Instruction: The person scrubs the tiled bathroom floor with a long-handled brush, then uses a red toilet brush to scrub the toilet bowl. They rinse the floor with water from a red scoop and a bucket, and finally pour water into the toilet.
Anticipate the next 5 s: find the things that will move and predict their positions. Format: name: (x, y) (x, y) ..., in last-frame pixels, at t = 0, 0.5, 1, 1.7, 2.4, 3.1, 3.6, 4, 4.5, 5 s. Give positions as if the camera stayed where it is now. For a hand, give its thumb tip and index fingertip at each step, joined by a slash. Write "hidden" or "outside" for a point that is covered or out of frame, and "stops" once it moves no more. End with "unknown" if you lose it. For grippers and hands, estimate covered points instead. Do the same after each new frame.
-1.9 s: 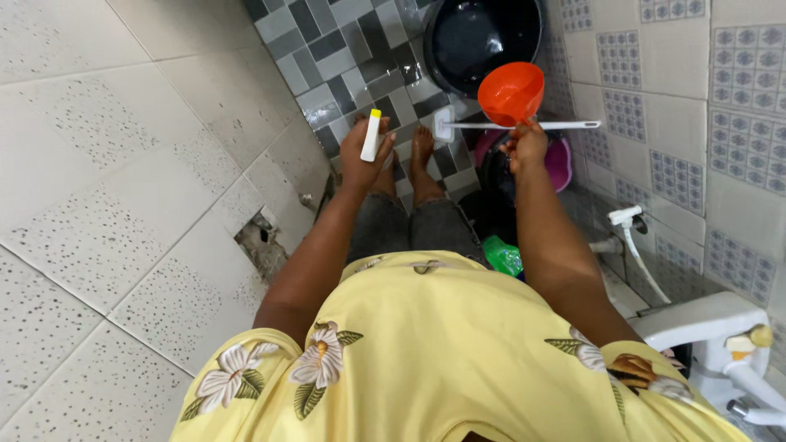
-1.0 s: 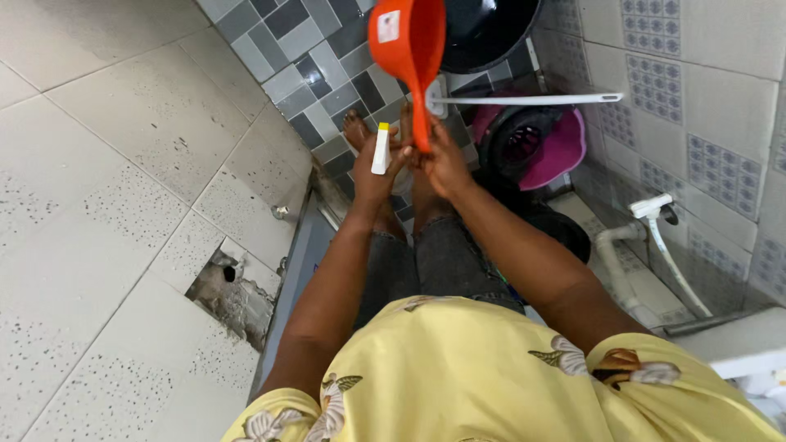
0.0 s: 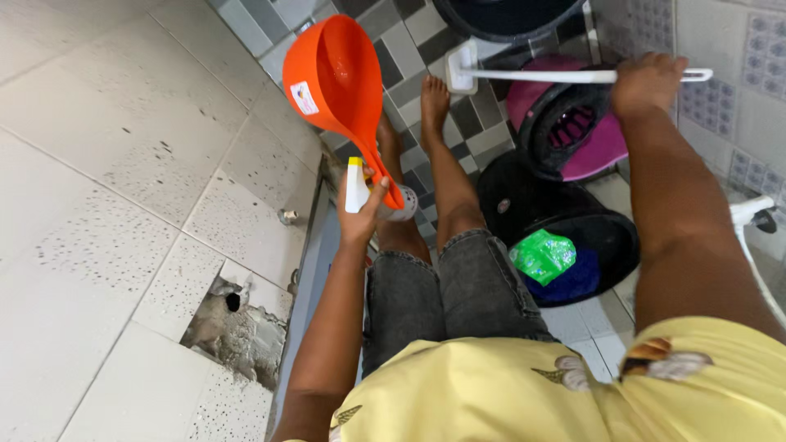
white spray bottle with yellow nozzle: (383, 196) (379, 193) (396, 180) (410, 164) (400, 148) (401, 164) (397, 174) (411, 189) (415, 199) (342, 190)
red plastic water scoop: (338, 83) (318, 89) (335, 69) (333, 52) (342, 34) (370, 37) (372, 41) (411, 45) (415, 30) (279, 4)
white long-handled floor brush: (567, 76) (468, 56) (440, 55) (395, 66) (406, 73) (408, 102) (412, 110) hidden hidden hidden
black bucket with handle: (510, 15) (510, 15) (510, 15) (510, 15) (530, 3) (514, 27) outside (563, 51) stops
left hand: (385, 184)/(370, 176) (375, 176)/(361, 170) (385, 166)/(373, 155) (361, 137)/(360, 126) (356, 121)/(353, 99) (386, 145)/(377, 121) (389, 155)/(383, 131) (418, 169)/(413, 130) (461, 184)/(450, 137) (377, 197)/(368, 145)
right hand: (626, 74)/(634, 74) (515, 104)/(505, 82) (452, 95)/(456, 81) (440, 80)/(452, 45) (453, 67)/(468, 44) (532, 78)/(530, 69) (534, 78)/(530, 69) (466, 109)/(448, 105) (438, 86)/(426, 93) (364, 50)/(353, 68)

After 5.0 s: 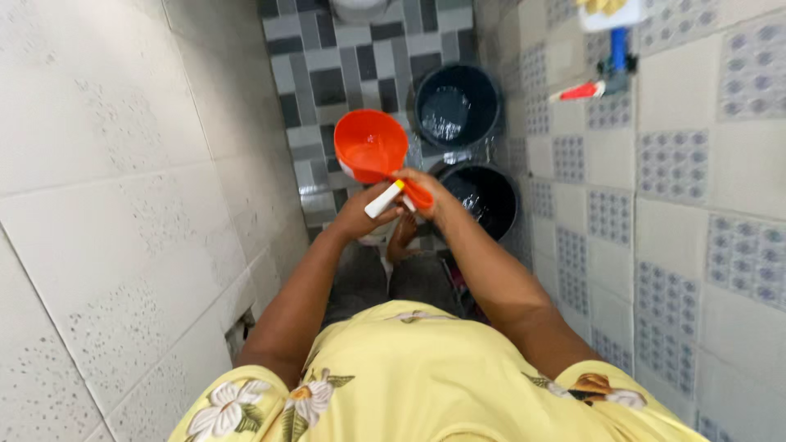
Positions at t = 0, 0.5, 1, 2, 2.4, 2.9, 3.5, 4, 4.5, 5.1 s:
white spray bottle with yellow nozzle: (382, 214) (285, 38) outside outside outside hidden hidden hidden hidden hidden
red plastic water scoop: (372, 149) (375, 30) outside outside outside (369, 17) (334, 50) (343, 106) (329, 83) (326, 76)
white long-handled floor brush: hidden (395, 86) (401, 38) outside (378, 9) (402, 16) (388, 102) (385, 120) (385, 85) (372, 80)
dark teal bucket: (456, 106) (456, 106) (456, 106) (456, 106) (456, 106) (456, 106) (456, 106) (456, 106) (456, 106) (442, 49)
left hand: (400, 214)/(400, 190) (295, 20)/outside outside unknown
right hand: (401, 170)/(394, 178) (395, 58)/(390, 73) (402, 10)/(397, 21) outside outside (380, 61)/(375, 64) (394, 133)/(402, 125) (377, 150)/(371, 151) (458, 100)/(469, 74) (473, 65)/(470, 67)

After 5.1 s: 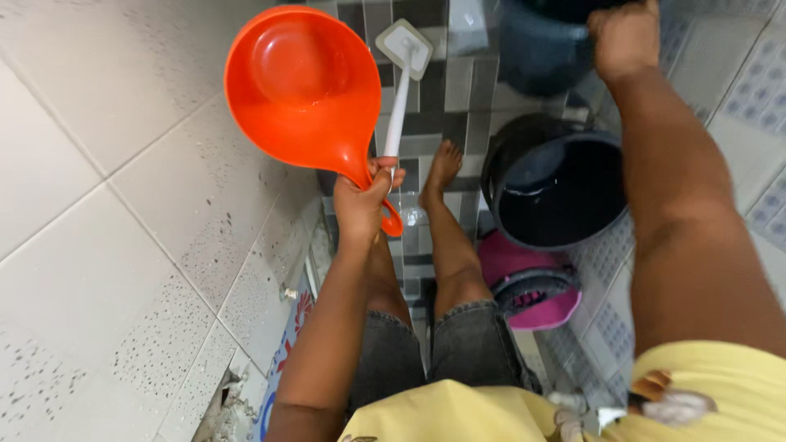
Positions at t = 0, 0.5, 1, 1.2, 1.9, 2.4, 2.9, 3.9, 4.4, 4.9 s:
red plastic water scoop: (307, 95) (295, 90) (315, 87) (325, 92) (341, 155) (328, 134) (326, 110) (336, 73) (313, 79) (361, 92)
white long-handled floor brush: (399, 108) (393, 105) (409, 107) (413, 109) (461, 125) (455, 111) (480, 129) (478, 103) (480, 87) (462, 179)
dark teal bucket: (559, 39) (528, 67) (556, 40) (592, 34) outside stops
left hand: (387, 170)/(384, 170) (376, 158)/(372, 160) (389, 161)/(385, 164) (399, 167)/(397, 167) (395, 203)/(394, 199) (381, 195)/(380, 189) (381, 174)/(383, 179) (384, 153)/(381, 167) (367, 154)/(365, 159) (364, 166)/(357, 164)
right hand: (601, 40)/(594, 39) (529, 89)/(529, 93) (589, 52)/(588, 52) (543, 63)/(555, 48) (472, 162)/(471, 153) (462, 159)/(461, 142) (491, 172)/(488, 193) (453, 165)/(453, 185) (462, 154)/(457, 174) (462, 228)/(460, 228)

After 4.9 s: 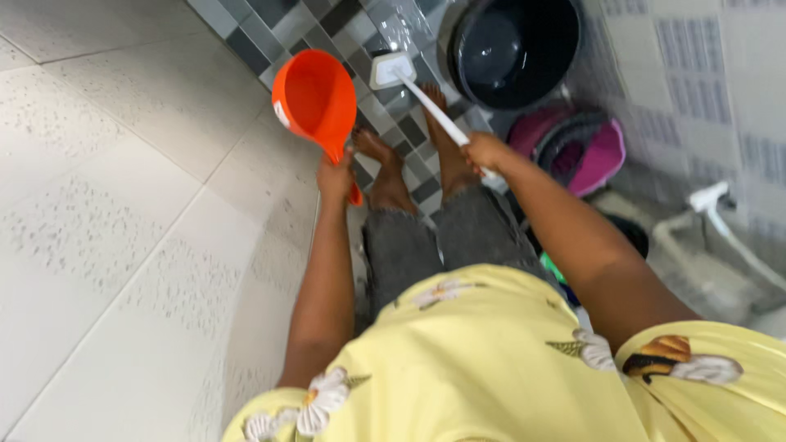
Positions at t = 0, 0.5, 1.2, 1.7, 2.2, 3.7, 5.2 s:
red plastic water scoop: (317, 104) (382, 143) (418, 121) (429, 112) (439, 108) (324, 103) (338, 142)
white long-handled floor brush: (437, 115) (475, 142) (458, 66) hidden hidden (630, 73) (630, 73)
black bucket with handle: (513, 49) (513, 49) (513, 49) (513, 49) (513, 49) (426, 96) (416, 180)
left hand: (350, 148)/(347, 150) (341, 160)/(341, 157) (351, 154)/(349, 150) (352, 154)/(352, 149) (366, 153)/(365, 149) (353, 180)/(352, 184) (376, 199)/(375, 201)
right hand: (461, 149)/(462, 152) (488, 177)/(485, 167) (467, 94)/(466, 86) unknown

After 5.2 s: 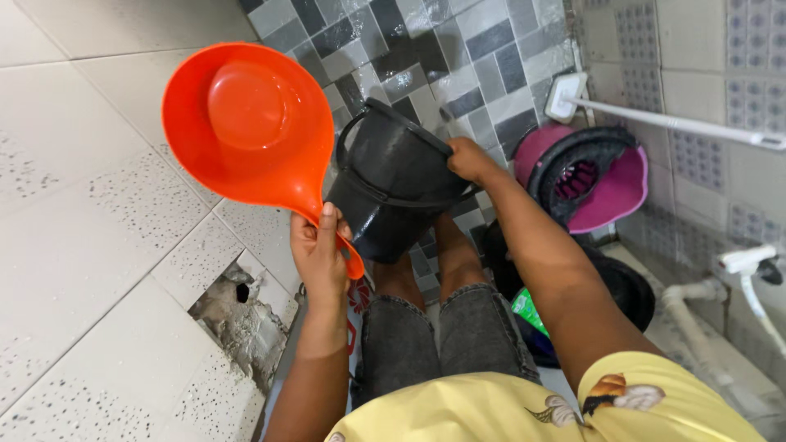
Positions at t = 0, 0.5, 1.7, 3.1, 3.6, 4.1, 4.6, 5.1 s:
red plastic water scoop: (253, 130) (282, 114) (344, 10) outside outside stops
black bucket with handle: (395, 179) (457, 86) outside outside stops
left hand: (329, 205)/(328, 206) (341, 179)/(347, 180) outside outside (395, 41)/(379, 32) (426, 97)/(407, 83) (433, 42)/(412, 25) outside
right hand: (450, 165)/(437, 158) (469, 155)/(457, 137) outside outside outside outside outside outside

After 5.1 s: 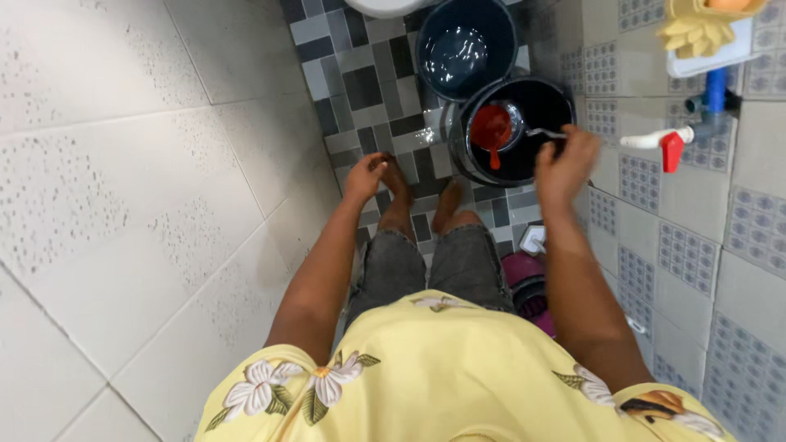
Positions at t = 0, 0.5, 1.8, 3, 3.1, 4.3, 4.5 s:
dark teal bucket: (467, 47) (431, 22) (320, 64) outside outside (388, 24) (399, 19)
left hand: (386, 164)/(380, 154) (345, 150)/(345, 146) (290, 117)/(287, 106) outside outside (333, 36)/(335, 34) (372, 77)/(372, 76)
right hand: (545, 147)/(564, 128) (406, 86)/(417, 59) (335, 134)/(330, 126) outside outside (395, 66)/(403, 66) (409, 55)/(417, 53)

